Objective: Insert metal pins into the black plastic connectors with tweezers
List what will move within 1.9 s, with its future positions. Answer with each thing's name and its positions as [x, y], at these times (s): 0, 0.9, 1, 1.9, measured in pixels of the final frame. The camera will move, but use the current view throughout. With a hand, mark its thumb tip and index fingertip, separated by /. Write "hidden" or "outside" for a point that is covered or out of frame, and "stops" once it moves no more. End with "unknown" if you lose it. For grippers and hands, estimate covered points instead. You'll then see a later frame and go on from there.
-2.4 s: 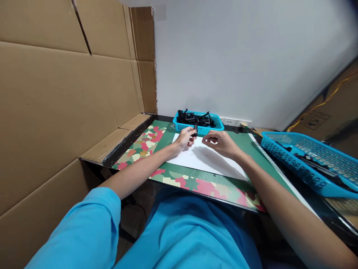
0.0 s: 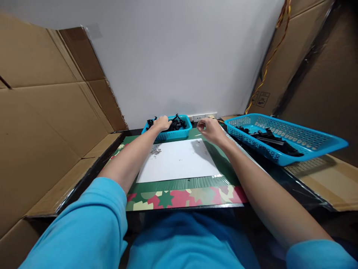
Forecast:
black plastic connector: hidden [155, 119] [154, 120] [177, 143]
left hand: [173, 122]/[168, 122] [160, 115]/[158, 119] [160, 116]/[158, 120] [178, 133]/[179, 138]
right hand: [201, 128]/[198, 129] [198, 124]/[199, 126] [198, 124]/[199, 126] [181, 131]/[183, 132]

